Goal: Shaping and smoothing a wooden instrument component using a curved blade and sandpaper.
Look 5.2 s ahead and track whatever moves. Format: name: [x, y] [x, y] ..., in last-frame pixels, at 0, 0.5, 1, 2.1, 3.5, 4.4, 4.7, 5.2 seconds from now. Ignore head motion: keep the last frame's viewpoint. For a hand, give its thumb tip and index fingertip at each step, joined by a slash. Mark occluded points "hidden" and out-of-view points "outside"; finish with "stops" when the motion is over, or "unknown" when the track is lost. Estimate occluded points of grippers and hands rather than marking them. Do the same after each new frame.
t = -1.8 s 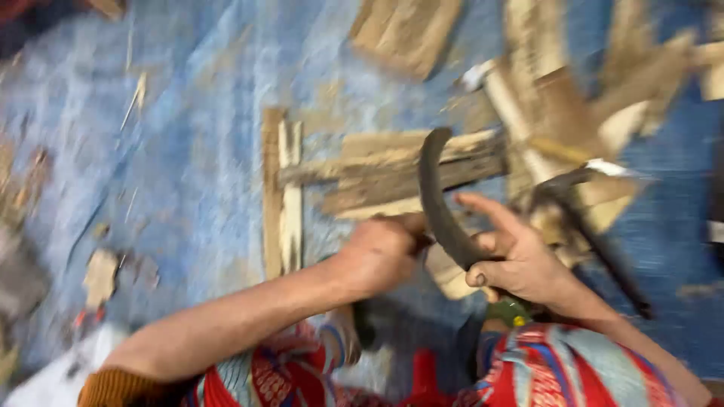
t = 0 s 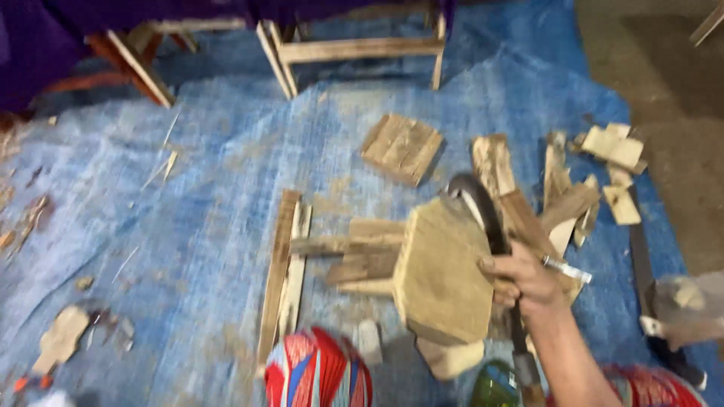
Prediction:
curved billhook blade: [511, 288] [474, 268] [470, 271] [500, 311] [501, 289] [508, 298] [505, 307] [466, 327]
large octagonal wooden board: [445, 271] [423, 269] [422, 266] [406, 210] [425, 217] [413, 191] [436, 204] [403, 254]
right hand: [482, 266]/[484, 270] [452, 253]/[447, 250] [447, 253]/[460, 251] [469, 230]/[458, 243] [475, 219]/[478, 183] [493, 228]/[475, 207] [486, 234]/[485, 210] [436, 266]/[429, 230]

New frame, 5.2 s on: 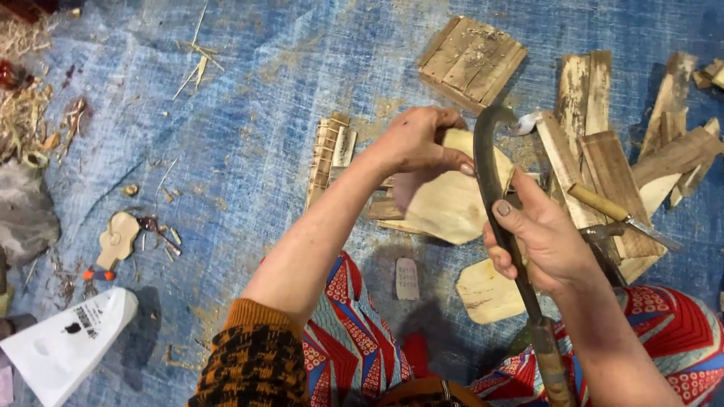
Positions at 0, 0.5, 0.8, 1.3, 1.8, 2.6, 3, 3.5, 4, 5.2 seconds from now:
curved billhook blade: [523, 277] [520, 260] [508, 261] [519, 256] [520, 256] [518, 256] [515, 258] [507, 264] [527, 253] [549, 252]
large octagonal wooden board: [455, 188] [452, 175] [449, 184] [457, 182] [458, 185] [461, 189] [454, 187] [450, 186] [472, 169] [480, 174]
left hand: [474, 175]/[461, 148] [466, 158]/[456, 145] [457, 167]/[449, 154] [472, 168]/[467, 157] [475, 175]/[475, 157] [478, 185]/[471, 172] [470, 172]/[463, 158] [469, 176]/[457, 168] [485, 170]/[478, 152] [466, 161]/[457, 140]
right hand: [498, 206]/[493, 162] [493, 183]/[513, 135] [479, 191]/[497, 148] [497, 177]/[508, 142] [499, 178]/[503, 154] [495, 173]/[502, 166] [491, 175]/[497, 153] [487, 184]/[498, 152] [510, 174]/[516, 145] [538, 174]/[534, 160]

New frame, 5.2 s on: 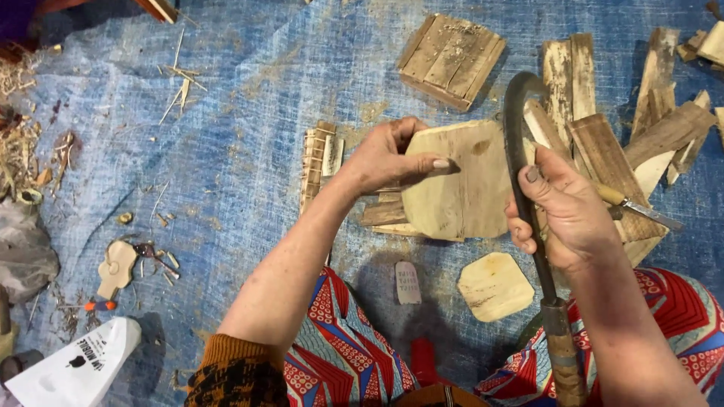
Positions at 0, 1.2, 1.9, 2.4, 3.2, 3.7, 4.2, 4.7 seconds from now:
curved billhook blade: [540, 254] [531, 261] [535, 258] [520, 259] [527, 256] [559, 258] [545, 261] [529, 271]
large octagonal wooden board: [462, 180] [471, 160] [472, 156] [466, 173] [461, 184] [439, 130] [477, 148] [459, 182]
left hand: [445, 168]/[436, 147] [462, 163]/[456, 155] [460, 166]/[452, 153] [454, 158]/[447, 149] [455, 170]/[446, 171] [435, 145]/[444, 133] [473, 193]/[480, 153] [471, 204]/[458, 96]
right hand: [520, 175]/[516, 160] [514, 173]/[522, 134] [521, 165]/[518, 131] [496, 175]/[525, 129] [504, 168]/[511, 133] [555, 157]/[518, 160] [533, 161]/[529, 206] [515, 173]/[512, 215]

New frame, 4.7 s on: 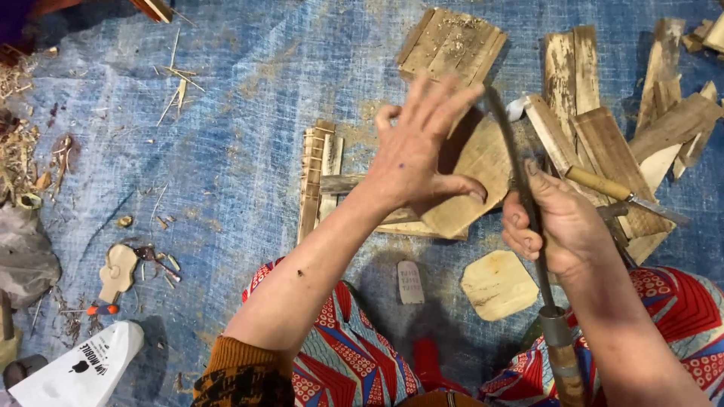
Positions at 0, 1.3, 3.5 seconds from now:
curved billhook blade: [541, 266] [532, 269] [677, 336]
large octagonal wooden board: [466, 175] [467, 187] [500, 280]
left hand: [479, 197]/[466, 86] [483, 177]/[480, 165] [481, 277]/[461, 256]
right hand: [525, 165]/[522, 209] [505, 192]/[514, 140] [682, 214]/[657, 242]

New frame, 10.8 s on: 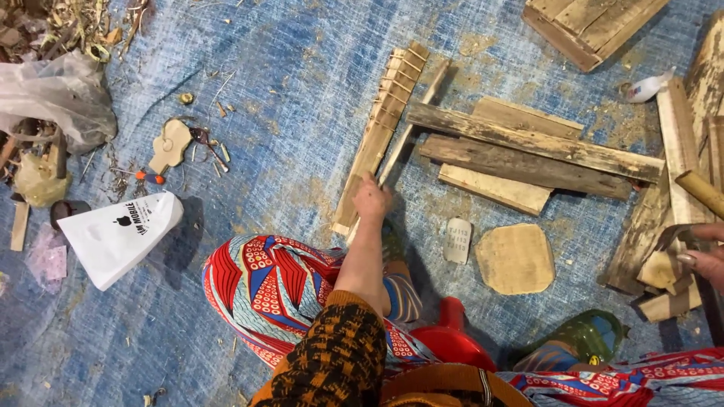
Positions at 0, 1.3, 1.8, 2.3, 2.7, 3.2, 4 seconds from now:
pale wood strip with dark stains: [396, 154] outside [659, 196] [604, 231] [603, 229] [601, 236] [602, 226]
small grey sandpaper piece: [457, 241] [457, 241] [457, 241] [457, 241] [457, 241] [463, 244] [586, 249]
left hand: [385, 188]/[375, 181] [545, 200]/[549, 201] [461, 166]/[444, 175] [473, 187]/[452, 185] [374, 181]/[353, 168] [445, 217]/[433, 215] [465, 214]/[456, 221]
right hand: [683, 251]/[689, 232] [710, 209]/outside [647, 246]/[672, 238] [589, 246]/[628, 223] [580, 229]/[624, 214] [460, 248]/[469, 227] [579, 234]/[621, 224]

